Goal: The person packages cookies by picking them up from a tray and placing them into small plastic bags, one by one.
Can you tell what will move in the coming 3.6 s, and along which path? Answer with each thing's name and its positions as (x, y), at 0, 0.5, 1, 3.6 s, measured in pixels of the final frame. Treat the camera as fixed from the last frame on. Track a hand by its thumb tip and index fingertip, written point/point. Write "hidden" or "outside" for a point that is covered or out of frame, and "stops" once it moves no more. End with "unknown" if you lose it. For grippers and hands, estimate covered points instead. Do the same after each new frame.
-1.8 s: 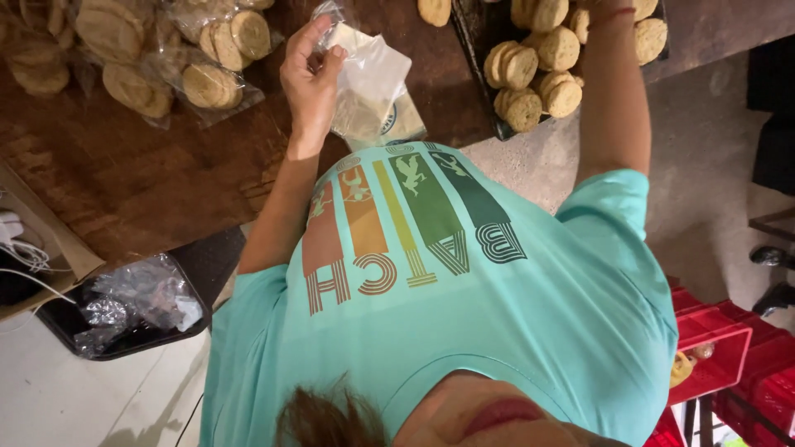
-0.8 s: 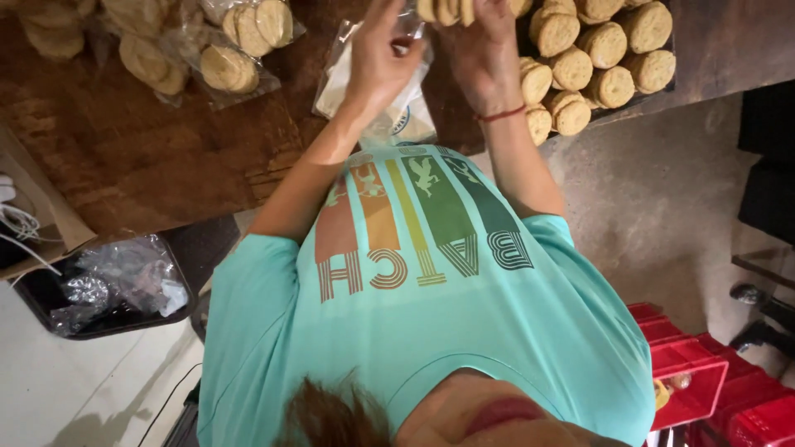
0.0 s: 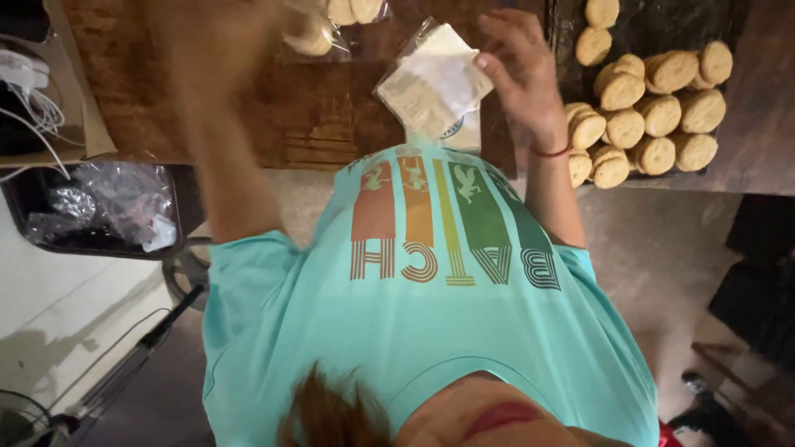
small clear plastic bag: hidden hidden (456, 46) (426, 21)

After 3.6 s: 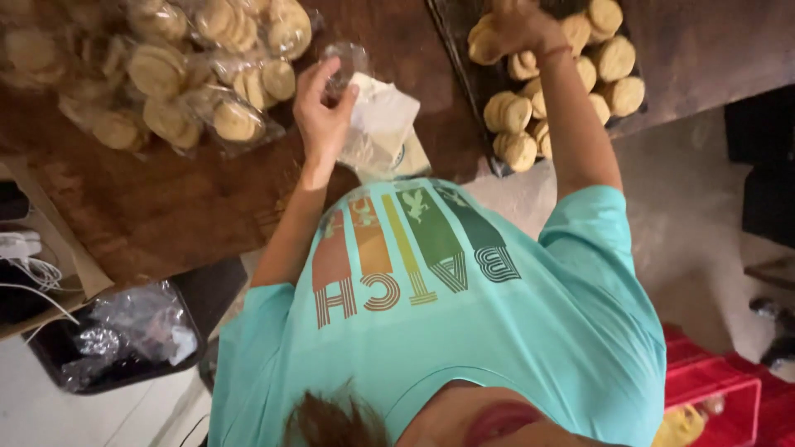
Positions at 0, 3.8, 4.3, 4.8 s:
small clear plastic bag: hidden (340, 72) (337, 52) (402, 41)
stack of round cookies: hidden hidden (514, 55) (466, 23)
left hand: (354, 88)/(337, 59) (328, 77)/(337, 78) (346, 83)/(339, 61) (407, 42)/(398, 5)

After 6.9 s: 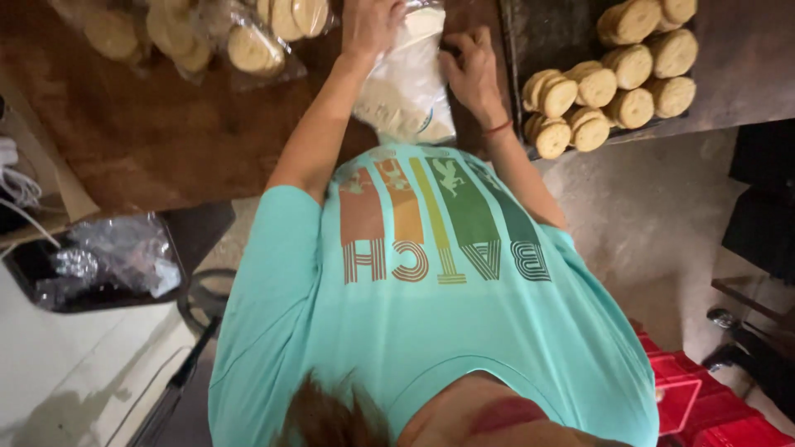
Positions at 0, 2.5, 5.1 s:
small clear plastic bag: (416, 22) (476, 13) hidden
left hand: (400, 7)/(395, 6) (470, 15)/outside outside
right hand: (444, 54)/(451, 39) outside outside

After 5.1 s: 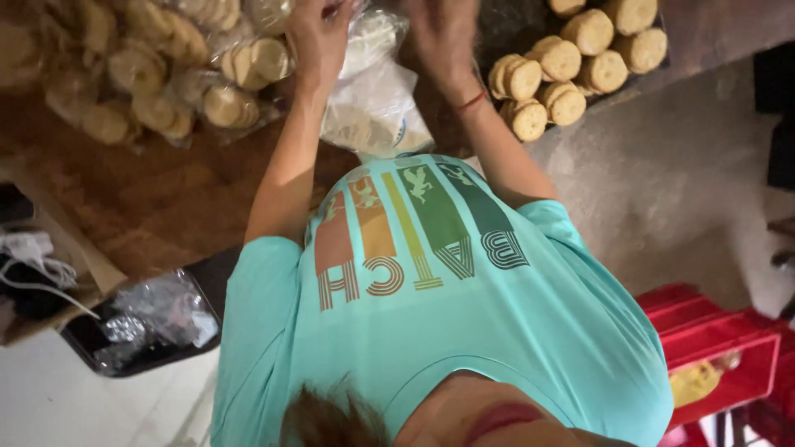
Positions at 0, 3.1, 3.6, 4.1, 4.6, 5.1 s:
small clear plastic bag: hidden (362, 59) (360, 74) (415, 32) (402, 38) (377, 23)
stack of round cookies: hidden hidden hidden hidden outside (394, 16)
left hand: (351, 2)/outside (357, 75)/(353, 68) (363, 86)/(347, 63) (399, 15)/outside (400, 28)/outside (364, 32)/outside

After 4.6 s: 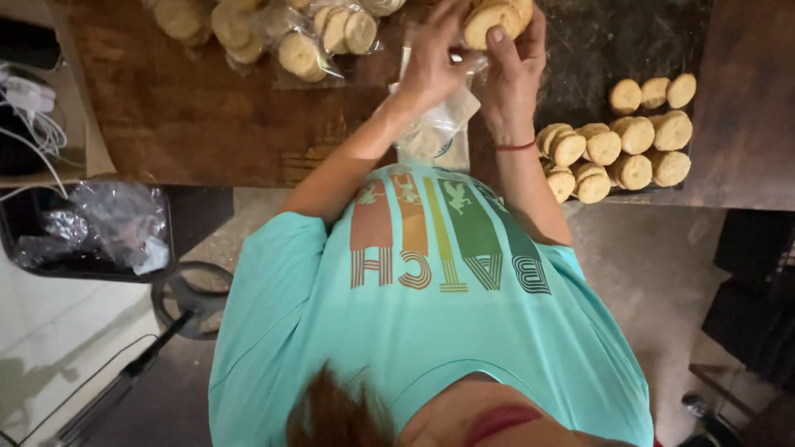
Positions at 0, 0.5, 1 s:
small clear plastic bag: (467, 60) (455, 36) (457, 62)
stack of round cookies: (496, 20) (474, 36) (475, 48)
left hand: (468, 51)/outside (437, 39)/(451, 11) (435, 78)/(448, 64)
right hand: (492, 36)/(519, 0) (469, 56)/(492, 18) (468, 63)/(489, 30)

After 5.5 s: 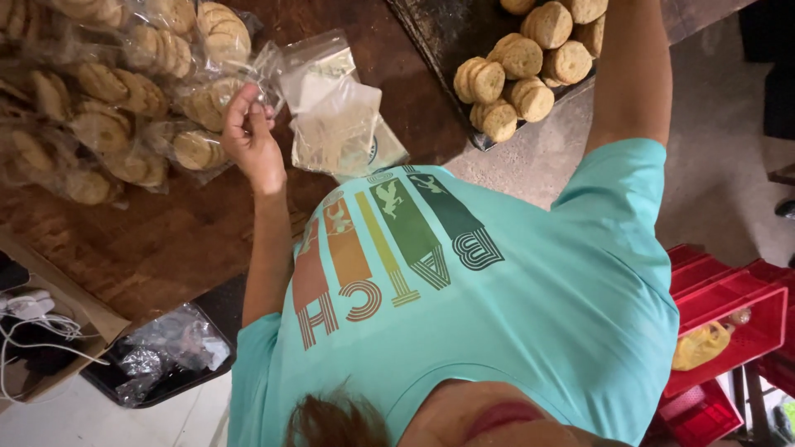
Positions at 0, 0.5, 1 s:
small clear plastic bag: (265, 75) (275, 84) (327, 32)
left hand: (256, 103)/(251, 90) (272, 106)/(262, 88) (342, 30)/(311, 2)

